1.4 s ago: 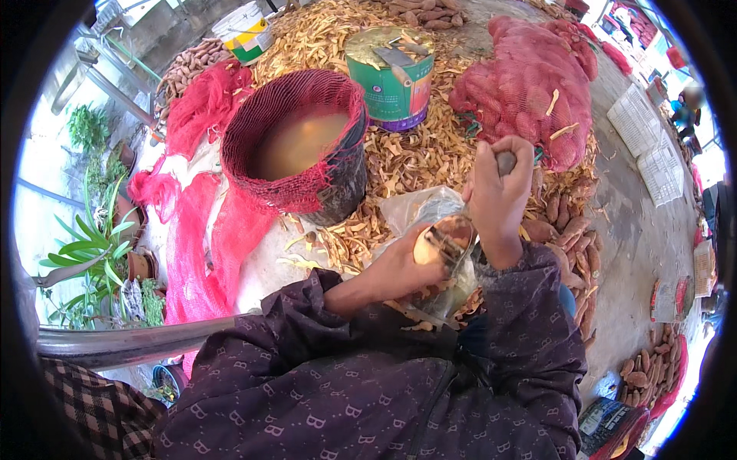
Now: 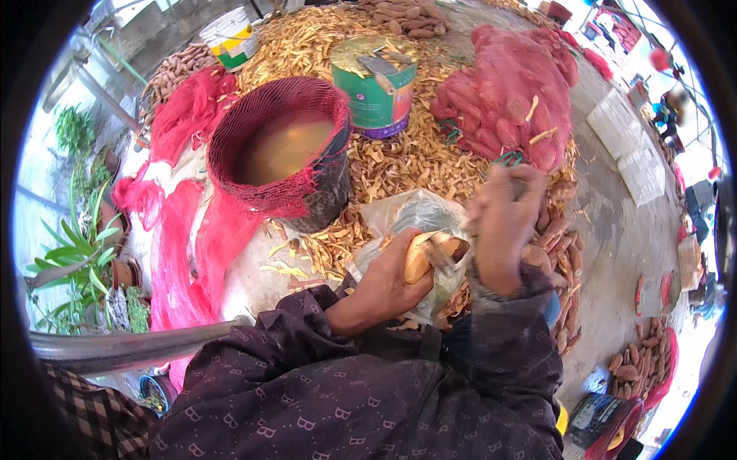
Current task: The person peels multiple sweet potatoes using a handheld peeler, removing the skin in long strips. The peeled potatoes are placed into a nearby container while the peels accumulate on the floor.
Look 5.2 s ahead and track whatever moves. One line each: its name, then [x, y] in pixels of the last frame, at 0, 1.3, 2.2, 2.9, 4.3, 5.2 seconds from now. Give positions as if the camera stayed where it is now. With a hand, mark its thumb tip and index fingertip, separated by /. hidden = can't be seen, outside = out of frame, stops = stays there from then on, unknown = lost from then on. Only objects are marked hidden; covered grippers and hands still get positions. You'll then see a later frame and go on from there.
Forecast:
peeled yellow sweet potato: [432, 254] [429, 236] [424, 233] [422, 248] [415, 242] [418, 236]
metal handheld peeler: [470, 225] [481, 206] [518, 219] [510, 229] [471, 228] [479, 216]
left hand: [429, 274]/[423, 235] [428, 252]/[417, 230] [420, 243]/[410, 238] [405, 241]/[405, 250] [397, 231]/[417, 255] [402, 234]/[417, 260]
right hand: [498, 165]/[508, 170] [508, 170]/[512, 176] [548, 205]/[551, 213] [543, 198]/[544, 207] [514, 186]/[515, 193] [517, 168]/[520, 177]

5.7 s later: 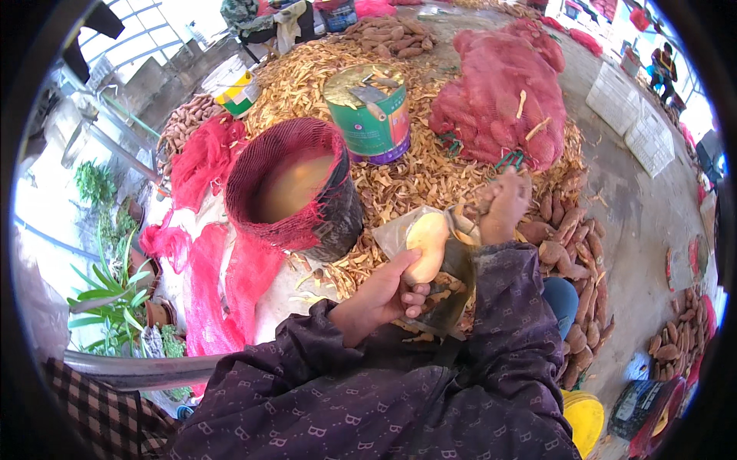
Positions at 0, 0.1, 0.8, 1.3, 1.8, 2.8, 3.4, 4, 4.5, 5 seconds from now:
peeled yellow sweet potato: [425, 247] [423, 252] [430, 239] [416, 267] [423, 277] [417, 269] [412, 259] [419, 268] [418, 265] [421, 258]
metal handheld peeler: [478, 207] [518, 199] [475, 281] [501, 252] [455, 235] [455, 238] [438, 212] [446, 234] [439, 218] [468, 212]
left hand: [415, 249]/[426, 270] [413, 254]/[423, 275] [417, 251]/[414, 221] [407, 229]/[439, 243] [416, 240]/[444, 256] [409, 231]/[437, 246] [399, 226]/[429, 237] [407, 228]/[440, 242] stops
right hand: [517, 166]/[518, 179] [548, 171]/[547, 182] [473, 230]/[468, 226] [528, 185]/[521, 207] [471, 171]/[472, 182] [457, 176]/[461, 187] [448, 147]/[460, 153] [446, 172]/[451, 181] [437, 154]/[447, 157] [500, 168]/[498, 181]

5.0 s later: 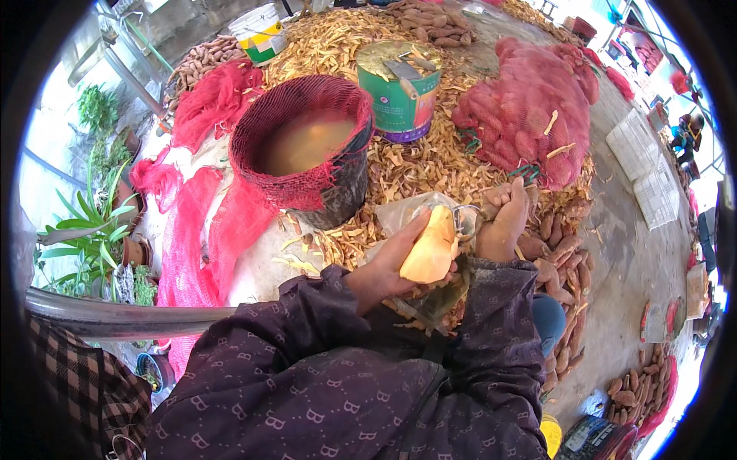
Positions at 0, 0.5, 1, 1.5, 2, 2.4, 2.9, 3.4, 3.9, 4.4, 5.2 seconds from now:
peeled yellow sweet potato: [430, 246] [433, 262] [432, 264] [423, 262] [427, 256] [426, 250] [425, 249] [435, 263] [440, 263] [449, 266] [456, 269]
metal handheld peeler: [484, 212] [475, 246] [529, 237] [462, 229] [464, 210] [497, 212] [476, 210] [480, 226] [520, 243] [524, 258] [517, 247]
left hand: [422, 209]/[451, 231] [422, 220]/[446, 230] [417, 223]/[451, 246] [425, 216]/[453, 248] [421, 214]/[447, 237] [414, 212]/[447, 233] [417, 211]/[449, 238] [432, 218]/[455, 243] [455, 286]/[455, 249] [462, 288]/[461, 257] [460, 285]/[461, 250]
right hand: [525, 177]/[519, 190] [497, 193]/[496, 203] [558, 197]/[563, 205] [479, 158]/[486, 166] [486, 144]/[494, 153] [539, 175]/[540, 188] [508, 147]/[513, 158] [516, 166]/[524, 173] [573, 194]/[571, 204] [589, 205]/[585, 214] [563, 208]/[562, 215]

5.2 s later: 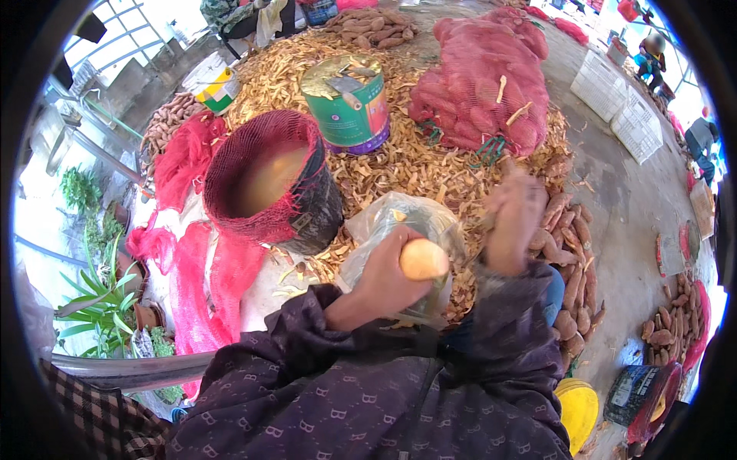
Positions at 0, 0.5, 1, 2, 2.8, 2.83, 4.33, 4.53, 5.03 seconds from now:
peeled yellow sweet potato: [423, 261] [350, 212] [385, 208] [404, 248] [404, 250] [404, 250] [367, 238] [364, 234] [388, 240]
metal handheld peeler: [487, 222] [515, 242] [451, 267] [442, 215] [486, 190] [473, 193] [465, 193] [466, 199] [412, 219]
left hand: [432, 275]/[422, 241] [331, 197]/[362, 196] [358, 192]/[395, 194] [414, 272]/[405, 238] [416, 269]/[405, 231] [417, 271]/[407, 233] [366, 244]/[389, 231] [356, 230]/[384, 220] [395, 270]/[393, 226]
right hand: [522, 168]/[525, 176] [538, 205]/[536, 217] [431, 216]/[441, 183] [468, 157]/[465, 173] [517, 147]/[516, 157] [504, 148]/[503, 157] [499, 159]/[492, 173] [504, 153]/[499, 167] [436, 157]/[440, 168]

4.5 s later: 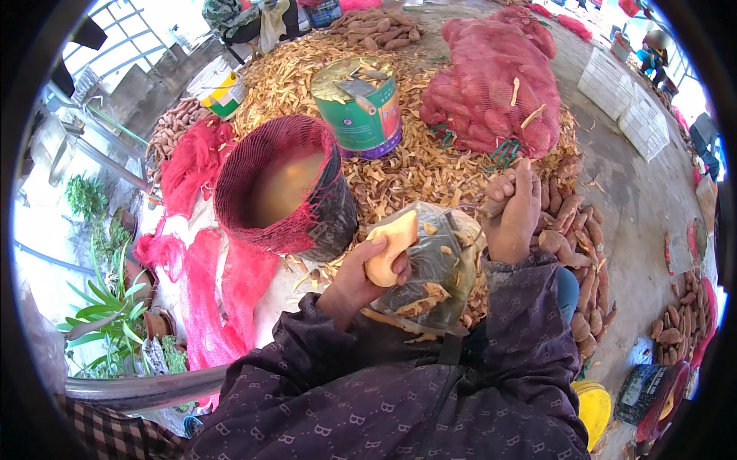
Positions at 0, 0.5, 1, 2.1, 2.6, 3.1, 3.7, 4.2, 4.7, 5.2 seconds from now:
peeled yellow sweet potato: [391, 246] [414, 251] [410, 250] hidden hidden hidden hidden hidden hidden hidden
metal handheld peeler: [492, 209] [441, 231] [518, 206] [560, 277] [497, 340] [488, 338] [499, 358] [555, 337] [501, 294] [489, 249]
plump reddish-brown sweet potato: hidden hidden hidden hidden [550, 340] [550, 340] [551, 343] [591, 314] [479, 210] [416, 239]
left hand: [384, 243]/[411, 231] [422, 282]/[418, 236] [426, 279]/[405, 234] [273, 213]/[278, 205] [424, 219]/[426, 212] [434, 216]/[438, 209] [435, 212]/[436, 210] [438, 221]/[442, 218] [476, 246]/[464, 200] [425, 271]/[410, 228]
right hand: [530, 163]/[525, 177] [464, 167]/[468, 178] [553, 169]/[551, 181] [596, 253]/[593, 258] [515, 330]/[512, 332] [501, 318]/[504, 323] [525, 343]/[525, 353] [589, 321]/[577, 314] [508, 207]/[490, 211] [499, 211]/[508, 218]

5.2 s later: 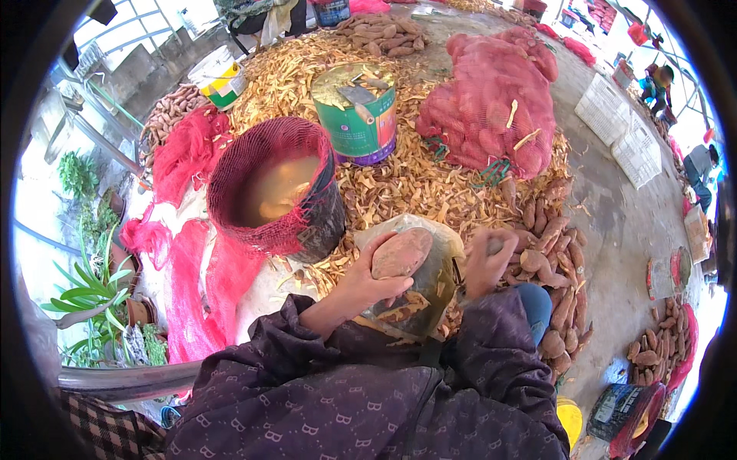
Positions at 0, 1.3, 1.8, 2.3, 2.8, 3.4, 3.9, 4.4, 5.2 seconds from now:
metal handheld peeler: [469, 266] [493, 252] [497, 242] [490, 222] [465, 238] [457, 234] [503, 244] [435, 250] [461, 227]
plump reddish-brown sweet potato: [401, 254] [419, 246] [423, 253] [413, 256] [418, 266] [423, 267] [415, 267] stops
left hand: [407, 283]/[395, 241] [398, 254]/[398, 234] [421, 283]/[410, 231] [419, 284]/[411, 239] [426, 291]/[412, 241] [420, 294]/[412, 247] [412, 292]/[407, 240] [414, 299]/[405, 246] [408, 298]/[403, 246]
right hand: [481, 231]/[490, 238] [525, 215]/[521, 223] [526, 206]/[513, 217] [524, 191]/[525, 196] [512, 186]/[513, 191] [492, 196]/[497, 200] [530, 207]/[532, 215] [482, 194]/[487, 199] [487, 201]/[488, 208]

